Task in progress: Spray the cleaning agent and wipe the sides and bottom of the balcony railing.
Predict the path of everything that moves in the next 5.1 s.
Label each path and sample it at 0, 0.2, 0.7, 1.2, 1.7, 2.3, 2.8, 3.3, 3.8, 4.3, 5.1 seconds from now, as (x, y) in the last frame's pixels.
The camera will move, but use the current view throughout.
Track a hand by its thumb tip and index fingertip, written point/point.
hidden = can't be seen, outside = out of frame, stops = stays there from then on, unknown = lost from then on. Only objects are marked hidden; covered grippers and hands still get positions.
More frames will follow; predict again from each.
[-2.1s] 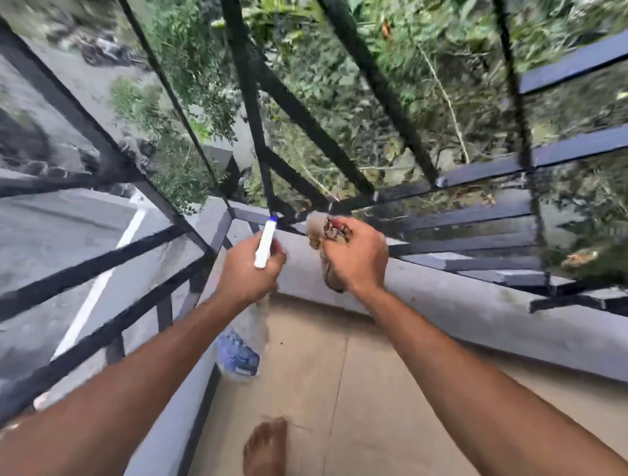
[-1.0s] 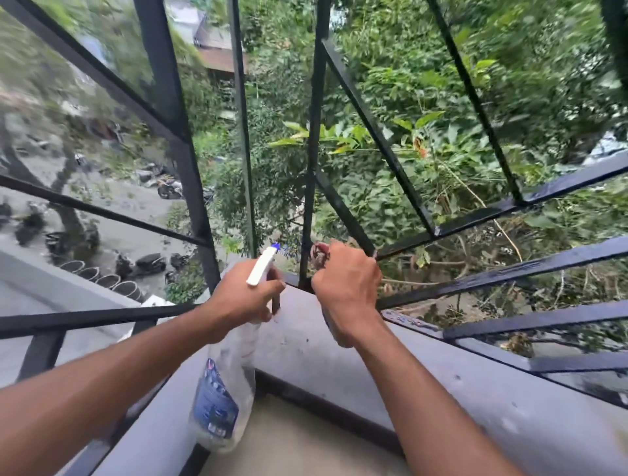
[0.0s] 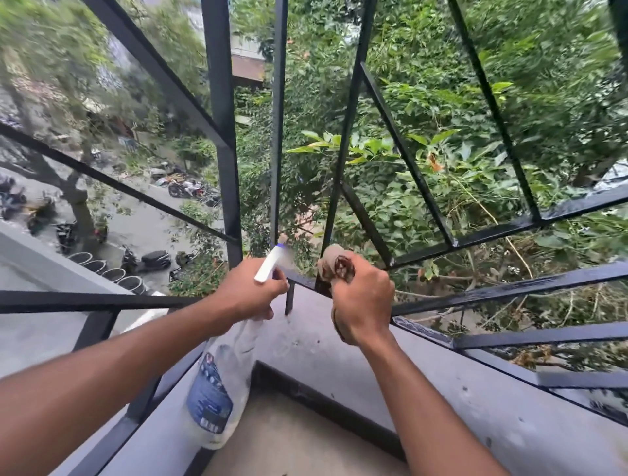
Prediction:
clear spray bottle with blue label: (232, 363) (235, 367) (257, 382) (251, 394) (243, 389) (235, 393) (244, 405) (241, 393) (265, 384) (251, 377) (263, 374)
brown cleaning cloth: (333, 270) (335, 244) (396, 301) (382, 315) (331, 338) (334, 335) (401, 344) (337, 322) (348, 329) (321, 320) (324, 326)
left hand: (281, 285)/(279, 288) (283, 291)/(284, 295) (304, 303)/(305, 308) (312, 318)/(310, 321) (298, 314)/(300, 320) (291, 316)/(293, 321) (308, 329)/(309, 335) (301, 319)/(300, 325) (317, 316)/(317, 321) (300, 309)/(304, 314) (308, 312)/(310, 316)
right hand: (339, 271)/(341, 255) (341, 240)/(341, 226) (342, 241)/(339, 240) (348, 262)/(344, 263) (320, 294)/(315, 287) (314, 292)/(315, 284) (392, 310)/(399, 309) (352, 293)/(357, 288) (349, 300)/(358, 303) (340, 293)/(347, 297) (327, 307)/(333, 309)

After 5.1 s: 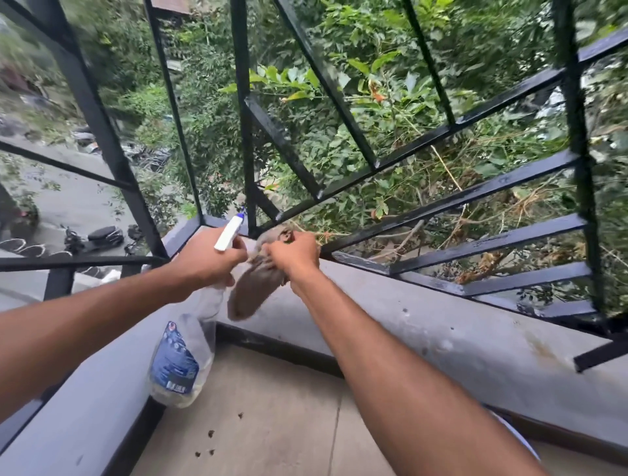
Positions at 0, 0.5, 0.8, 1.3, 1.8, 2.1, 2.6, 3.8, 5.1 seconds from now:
clear spray bottle with blue label: (193, 326) (191, 329) (188, 323) (193, 319) (196, 319) (206, 322) (204, 329) (288, 313) (304, 323)
brown cleaning cloth: (260, 270) (284, 231) (280, 243) (308, 257) (308, 243) (300, 244) (318, 249) (442, 180) (451, 220)
left hand: (238, 258)/(241, 262) (241, 255)/(240, 259) (232, 251)/(235, 257) (242, 247)/(243, 252) (246, 248)/(246, 253) (256, 248)/(253, 253) (260, 255)/(259, 260) (336, 245)/(335, 249) (375, 275)/(367, 274)
right hand: (261, 250)/(268, 252) (292, 227)/(286, 218) (291, 246)/(281, 234) (315, 254)/(285, 243) (310, 240)/(316, 217) (305, 251)/(301, 225) (323, 240)/(312, 227) (455, 186)/(456, 162) (454, 242)/(454, 211)

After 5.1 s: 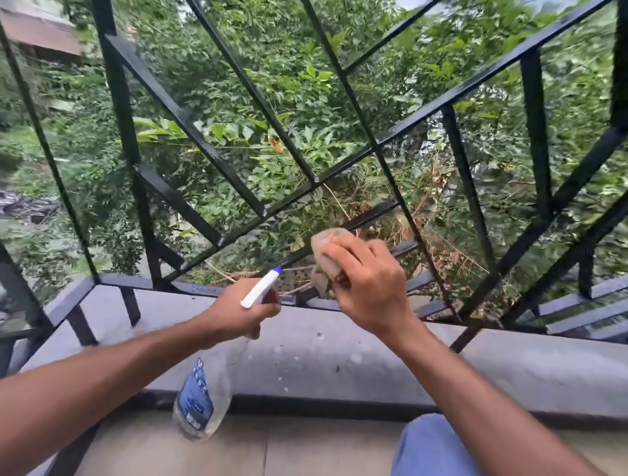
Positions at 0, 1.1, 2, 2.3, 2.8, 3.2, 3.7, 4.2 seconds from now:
clear spray bottle with blue label: (213, 368) (218, 380) (166, 394) (157, 393) (155, 398) (149, 399) (161, 399) (206, 394)
brown cleaning cloth: (326, 255) (337, 276) (283, 304) (251, 301) (243, 311) (260, 309) (249, 312) (296, 309)
left hand: (276, 309)/(269, 310) (279, 327)/(273, 328) (221, 328)/(221, 331) (210, 326)/(211, 330) (210, 325)/(211, 328) (201, 326)/(202, 330) (214, 325)/(214, 328) (260, 330)/(259, 333)
right hand: (331, 272)/(326, 248) (348, 286)/(339, 274) (289, 322)/(290, 297) (240, 307)/(253, 293) (239, 320)/(243, 299) (261, 319)/(257, 304) (257, 321)/(252, 303) (289, 330)/(291, 298)

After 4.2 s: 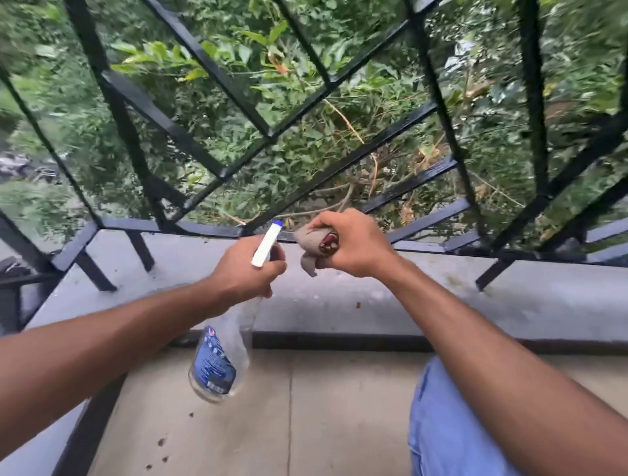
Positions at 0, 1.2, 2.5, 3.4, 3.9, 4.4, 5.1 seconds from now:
clear spray bottle with blue label: (229, 329) (281, 307) (276, 306) (265, 308) (284, 311) (309, 320) (319, 318)
brown cleaning cloth: (316, 242) (421, 219) (343, 245) (336, 248) (337, 253) (458, 242) (409, 253)
left hand: (278, 265)/(278, 267) (321, 252)/(321, 255) (313, 247)/(314, 250) (305, 250)/(306, 251) (324, 256)/(326, 257) (364, 270)/(365, 269) (362, 265)/(363, 266)
right hand: (309, 264)/(309, 230) (429, 226)/(431, 211) (339, 252)/(347, 237) (339, 255)/(336, 240) (354, 259)/(344, 247) (467, 253)/(455, 229) (418, 256)/(410, 236)

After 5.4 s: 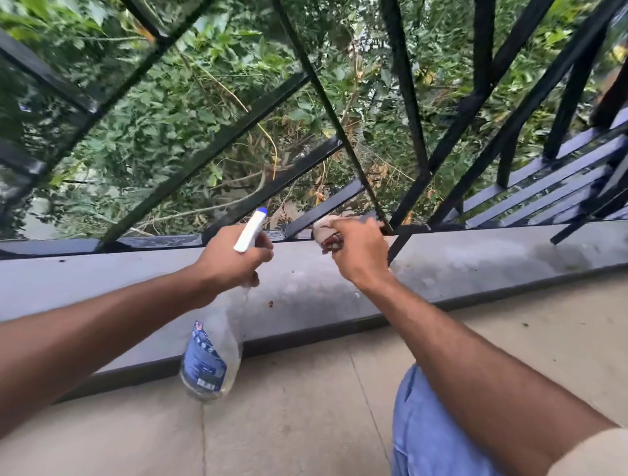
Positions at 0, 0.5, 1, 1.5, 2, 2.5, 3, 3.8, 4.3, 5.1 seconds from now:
clear spray bottle with blue label: (218, 324) (225, 323) (226, 324) (225, 331) (265, 313) (299, 296) (305, 295) (289, 296) (302, 302) (339, 290)
brown cleaning cloth: (327, 234) (306, 244) (320, 239) (327, 246) (388, 241) (376, 245) (382, 245) (374, 242) (373, 249) (459, 262)
left hand: (264, 254)/(263, 256) (275, 256)/(275, 256) (277, 257)/(277, 258) (283, 266)/(282, 266) (330, 263)/(326, 250) (371, 225)/(358, 230) (379, 220)/(375, 231) (348, 219)/(339, 234) (364, 239)/(360, 249) (405, 242)/(405, 250)
right hand: (336, 239)/(326, 224) (316, 247)/(308, 231) (335, 240)/(324, 222) (332, 256)/(329, 230) (380, 249)/(392, 229) (378, 251)/(377, 230) (386, 246)/(381, 226) (375, 246)/(381, 227) (376, 241)/(375, 229) (444, 251)/(448, 237)

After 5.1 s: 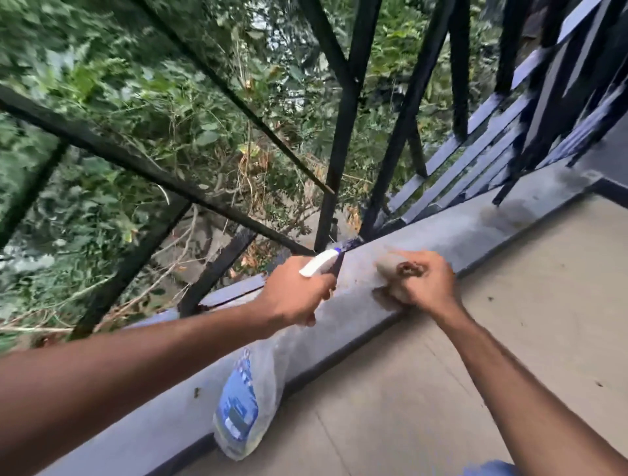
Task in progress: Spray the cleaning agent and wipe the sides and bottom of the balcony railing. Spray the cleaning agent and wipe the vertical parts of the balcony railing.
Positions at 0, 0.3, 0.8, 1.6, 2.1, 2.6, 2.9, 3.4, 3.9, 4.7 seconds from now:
clear spray bottle with blue label: (259, 368) (256, 352) (250, 343) (265, 350) (265, 346) (253, 345) (256, 344) (257, 318) (278, 257) outside
brown cleaning cloth: (397, 278) (343, 257) (337, 265) (338, 267) (342, 234) (335, 242) (346, 222) (347, 211) (345, 177) (386, 13)
left hand: (326, 279)/(328, 290) (316, 267)/(317, 277) (305, 255)/(307, 265) (324, 265)/(327, 275) (317, 260)/(316, 272) (316, 254)/(314, 264) (316, 252)/(314, 261) (315, 223)/(311, 231) (343, 133)/(338, 149) outside
right hand: (378, 270)/(380, 251) (349, 259)/(345, 237) (338, 270)/(337, 245) (338, 271)/(329, 246) (350, 242)/(341, 210) (345, 251)/(337, 228) (333, 243)/(343, 211) (353, 182)/(345, 179) (360, 131)/(337, 139) (401, 4)/outside

